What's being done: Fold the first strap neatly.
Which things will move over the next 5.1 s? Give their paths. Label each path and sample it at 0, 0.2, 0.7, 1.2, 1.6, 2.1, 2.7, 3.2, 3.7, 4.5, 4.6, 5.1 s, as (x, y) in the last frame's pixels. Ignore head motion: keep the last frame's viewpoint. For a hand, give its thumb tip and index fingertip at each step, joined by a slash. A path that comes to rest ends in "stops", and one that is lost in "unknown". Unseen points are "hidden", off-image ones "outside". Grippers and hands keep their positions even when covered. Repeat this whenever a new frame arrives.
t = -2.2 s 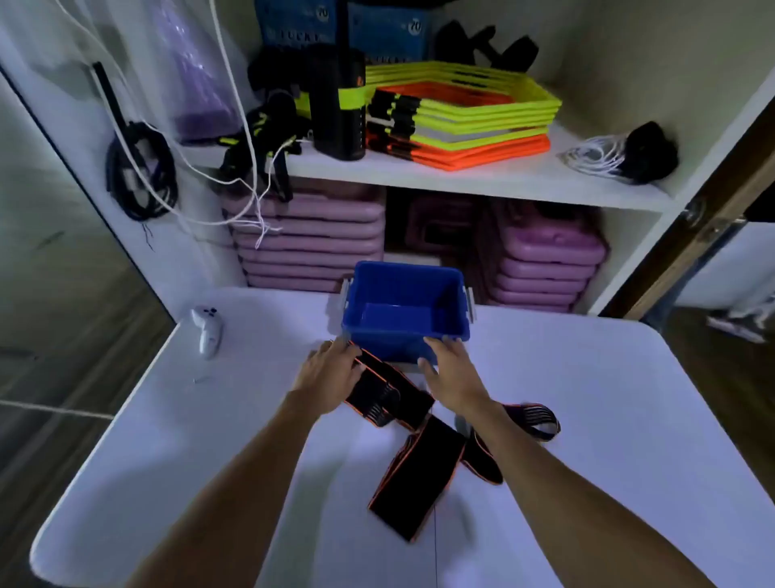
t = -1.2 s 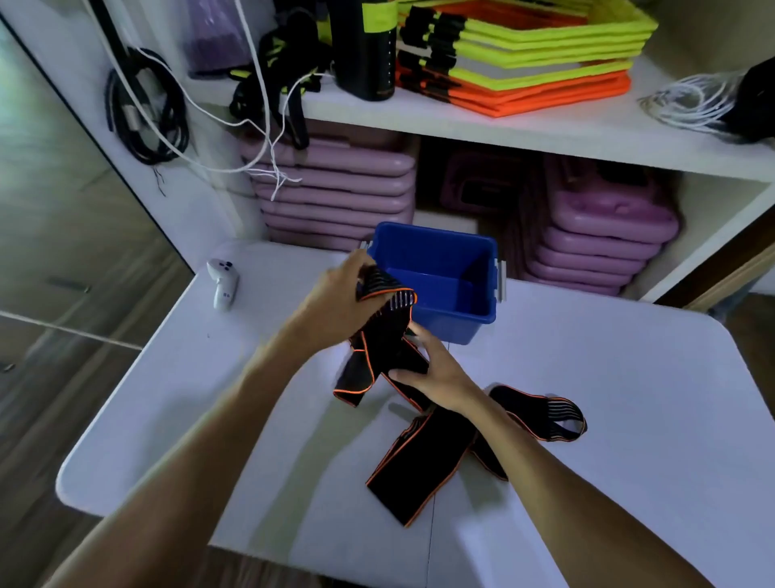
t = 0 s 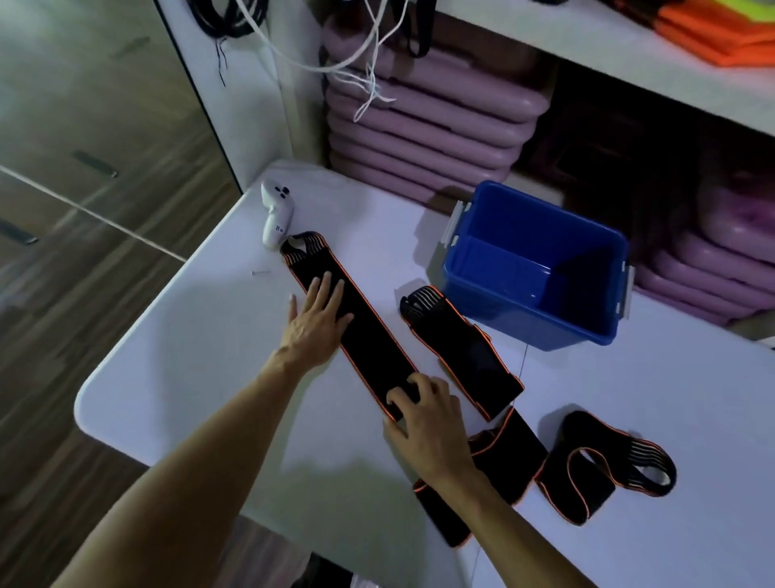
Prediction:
black strap with orange trim: (357, 327) (368, 331) (393, 359) (393, 359) (393, 359) hidden hidden hidden hidden hidden hidden hidden
black strap with orange trim: (463, 352) (463, 352) (452, 355) (352, 331) (360, 336) (354, 331) (358, 335) (362, 339) (354, 330) (343, 323) stops
left hand: (348, 314)/(337, 281) (355, 313)/(348, 283) (412, 306)/(409, 311) (312, 268)/(307, 276) (299, 268)/(304, 256) (302, 255)/(303, 228) (308, 254)/(301, 234) (357, 309)/(344, 277) (367, 355)/(354, 319) (381, 432)/(377, 415) (378, 427)/(377, 412) (367, 407)/(367, 399)
right hand: (389, 423)/(393, 401) (387, 418)/(398, 390) (491, 393)/(505, 370) (402, 413)/(409, 396) (398, 417)/(413, 375) (372, 414)/(392, 372) (388, 420)/(406, 376) (385, 424)/(403, 375) (405, 437)/(398, 386) (412, 421)/(398, 395) (411, 414)/(400, 397) (398, 399)/(396, 390)

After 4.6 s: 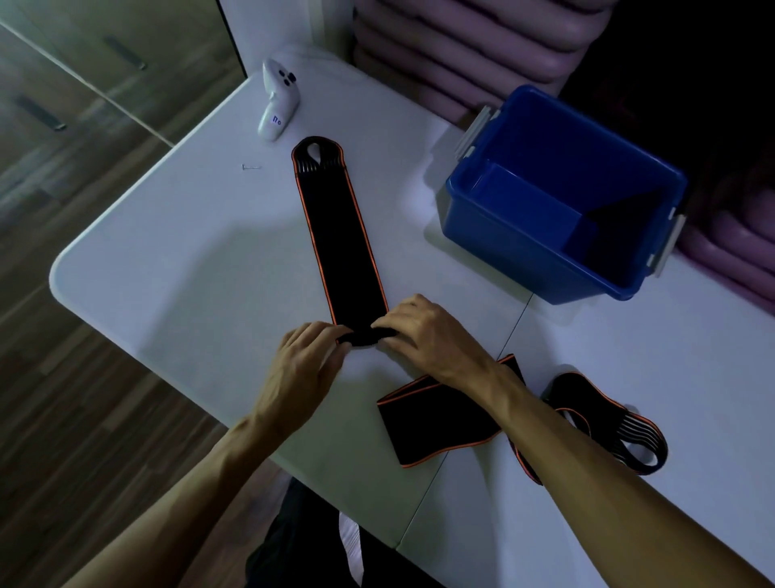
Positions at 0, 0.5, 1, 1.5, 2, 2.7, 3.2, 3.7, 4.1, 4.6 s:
left hand: (345, 344)/(348, 331) (339, 324)/(340, 316) (344, 350)/(341, 321) (334, 321)/(337, 316) (326, 298)/(321, 296) (327, 299)/(320, 303) (318, 276)/(317, 268) (331, 302)/(321, 277) (329, 282)/(326, 271) (324, 264)/(319, 266)
right hand: (385, 339)/(377, 321) (373, 321)/(372, 311) (374, 349)/(370, 318) (368, 316)/(367, 304) (361, 292)/(363, 285) (359, 294)/(359, 279) (349, 262)/(358, 267) (351, 310)/(362, 256) (355, 303)/(363, 273) (349, 257)/(350, 245)

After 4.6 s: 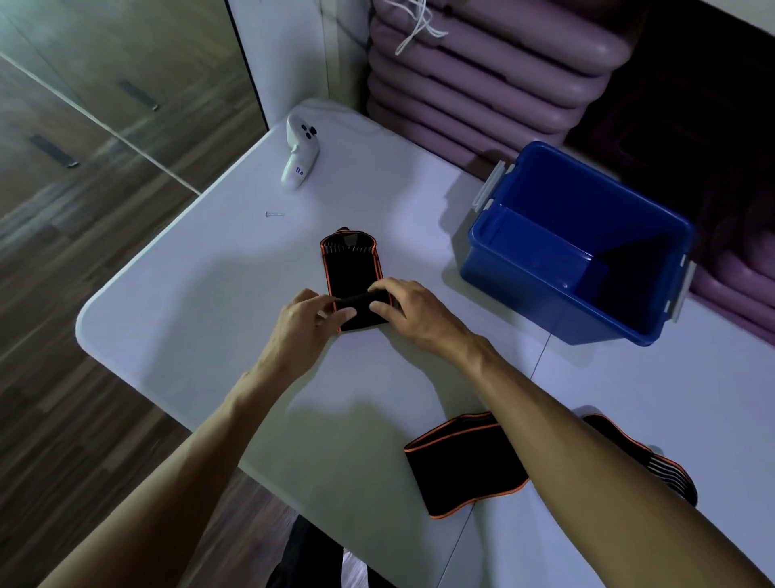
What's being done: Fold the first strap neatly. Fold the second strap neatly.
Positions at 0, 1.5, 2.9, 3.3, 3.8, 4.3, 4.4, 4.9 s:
black strap with orange trim: (355, 280) (354, 276) (481, 302) stops
black strap with orange trim: (465, 463) (465, 463) (465, 463) (473, 461) (480, 479) (461, 465) (463, 453) (460, 383)
left hand: (349, 310)/(343, 311) (340, 284)/(335, 282) (453, 318)/(456, 277) (463, 416)/(459, 390) (449, 456)/(460, 429) (443, 405)/(442, 412) (420, 373)/(418, 383) (351, 311)/(346, 298)
right hand: (374, 304)/(374, 291) (374, 270)/(379, 277) (489, 329)/(532, 296) (535, 405)/(541, 384) (526, 457)/(536, 453) (500, 475)/(514, 467) (520, 472)/(536, 472) (526, 479)/(529, 469)

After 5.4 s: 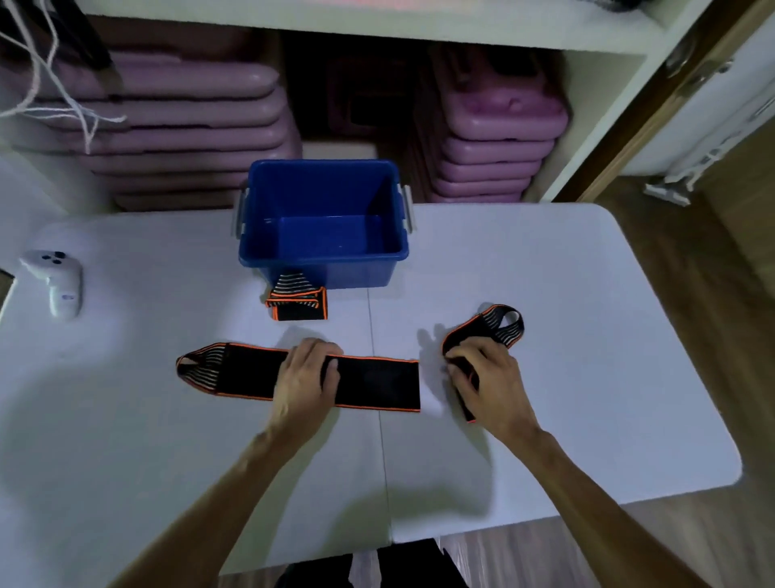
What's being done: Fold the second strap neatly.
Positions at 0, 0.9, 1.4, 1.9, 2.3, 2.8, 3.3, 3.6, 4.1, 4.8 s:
black strap with orange trim: (317, 376) (345, 366) (345, 366) (345, 366) hidden hidden hidden hidden hidden hidden
black strap with orange trim: (482, 339) (481, 364) (331, 395) (311, 386) (298, 379) (295, 377) (295, 375) (292, 375) (288, 372) (289, 378)
left hand: (331, 363)/(336, 354) (427, 296)/(425, 297) (209, 367)/(205, 374) (188, 365)/(169, 352) (178, 364)/(173, 354) (163, 356)/(159, 352) (231, 374)/(212, 345) (234, 383)/(207, 356) (231, 374)/(206, 350) (283, 382)/(266, 349)
right hand: (455, 368)/(453, 355) (559, 395)/(549, 390) (392, 409)/(398, 366) (390, 436)/(372, 391) (387, 410)/(363, 367) (376, 409)/(359, 368) (381, 411)/(357, 370) (380, 412)/(356, 371) (378, 413)/(363, 377) (365, 443)/(357, 403)

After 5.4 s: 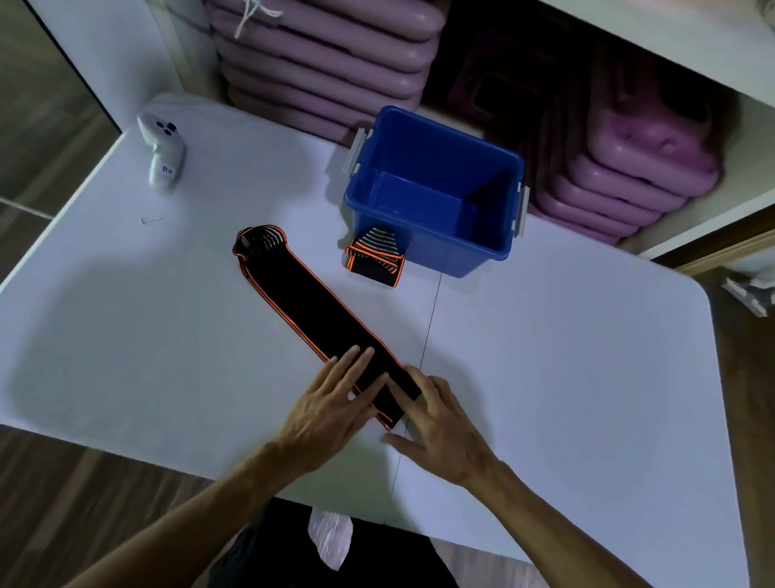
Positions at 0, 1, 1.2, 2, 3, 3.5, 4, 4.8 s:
black strap with orange trim: (325, 321) (333, 329) (337, 326) (347, 332) stops
left hand: (371, 408)/(381, 371) (385, 420)/(377, 402) (376, 404)/(368, 401) (353, 381)/(344, 381) (327, 330)/(322, 341) (324, 335)/(308, 335) (379, 410)/(362, 395) (381, 414)/(365, 402)
right hand: (385, 429)/(392, 375) (415, 397)/(398, 384) (402, 388)/(387, 376) (397, 385)/(383, 380) (400, 391)/(384, 393) (394, 387)/(379, 388) (389, 387)/(377, 383) (401, 414)/(383, 380)

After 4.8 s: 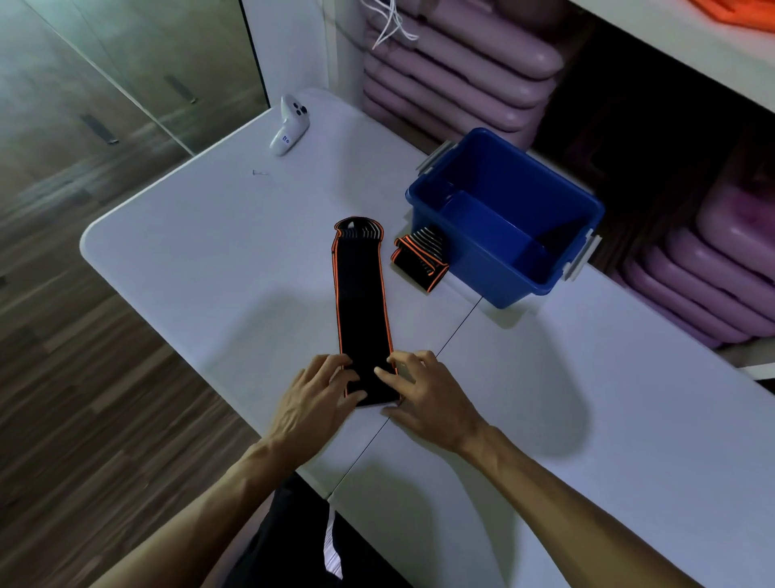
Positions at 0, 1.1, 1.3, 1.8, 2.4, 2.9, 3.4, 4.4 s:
black strap with orange trim: (362, 312) (353, 301) (354, 300) (348, 302) (332, 312) stops
left hand: (362, 394)/(354, 377) (358, 374)/(348, 348) (352, 370)/(347, 344) (338, 331)/(330, 327) (333, 374)/(328, 337) (319, 332)/(317, 315) (310, 335)/(313, 316) (319, 325)/(319, 305)
right hand: (383, 405)/(380, 367) (370, 362)/(371, 336) (377, 368)/(372, 333) (368, 331)/(365, 326) (363, 353)/(359, 324) (348, 313)/(350, 312) (345, 339)/(346, 304) (343, 323)/(348, 299)

